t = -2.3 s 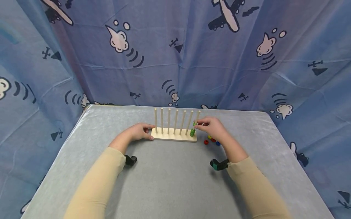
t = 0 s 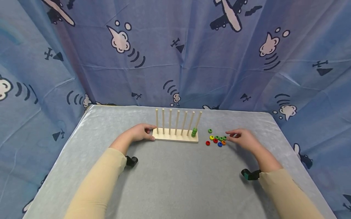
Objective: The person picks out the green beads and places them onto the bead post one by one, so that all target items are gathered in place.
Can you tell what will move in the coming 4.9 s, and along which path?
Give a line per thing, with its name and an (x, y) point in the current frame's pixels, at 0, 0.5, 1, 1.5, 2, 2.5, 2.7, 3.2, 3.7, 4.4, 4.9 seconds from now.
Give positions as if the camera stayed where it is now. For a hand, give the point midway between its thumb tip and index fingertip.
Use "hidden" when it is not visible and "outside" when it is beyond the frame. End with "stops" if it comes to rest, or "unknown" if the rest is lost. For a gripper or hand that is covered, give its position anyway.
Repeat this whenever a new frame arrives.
green bead: (225, 138) (225, 138) (225, 137) (225, 135) (221, 128) (213, 117) (208, 112) (203, 110) (200, 113) (197, 124) (196, 127)
right hand: (232, 136) (230, 137) (230, 137) (230, 135) (226, 129) (218, 117) (213, 113) (208, 111) (205, 115) (203, 125) (201, 128)

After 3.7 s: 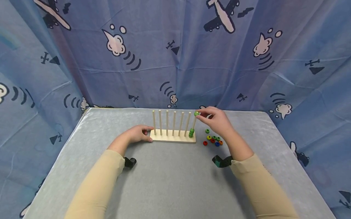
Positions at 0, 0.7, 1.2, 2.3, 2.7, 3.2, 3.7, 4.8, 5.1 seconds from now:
green bead: (196, 114) (194, 124) (193, 128) stops
green bead: (218, 138) (218, 138) (218, 138) (218, 138) (218, 138) (218, 138) (218, 138) (218, 132) (215, 128)
right hand: (201, 115) (199, 125) (198, 128) (219, 130) (226, 134) (225, 137) (224, 138) (224, 132) (220, 128)

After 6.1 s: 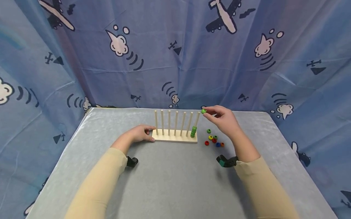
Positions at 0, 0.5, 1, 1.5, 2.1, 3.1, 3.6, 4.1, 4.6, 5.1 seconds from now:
green bead: (203, 111) (201, 111) (200, 112) (198, 115) (195, 125) stops
right hand: (209, 112) (206, 111) (204, 112) (203, 117) (201, 126) (212, 129) (223, 135) (221, 137) (220, 137) (223, 134)

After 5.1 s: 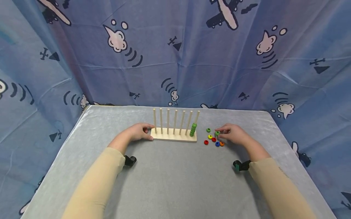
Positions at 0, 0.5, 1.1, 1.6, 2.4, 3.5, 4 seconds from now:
green bead: (217, 133) (216, 127) (209, 115) (204, 110) (199, 111) (195, 122) (195, 122)
right hand: (222, 134) (220, 126) (213, 116) (209, 110) (203, 112) (201, 123) (201, 122)

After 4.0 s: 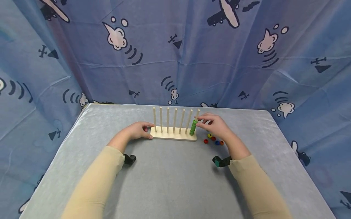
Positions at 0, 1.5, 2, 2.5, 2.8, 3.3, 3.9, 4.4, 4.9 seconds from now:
green bead: (208, 129) (208, 129) (209, 128) (210, 124) (209, 121) (207, 109) (200, 109) (198, 113) (196, 119)
right hand: (201, 121) (214, 129) (213, 129) (215, 124) (215, 121) (212, 110) (205, 109) (204, 113) (201, 120)

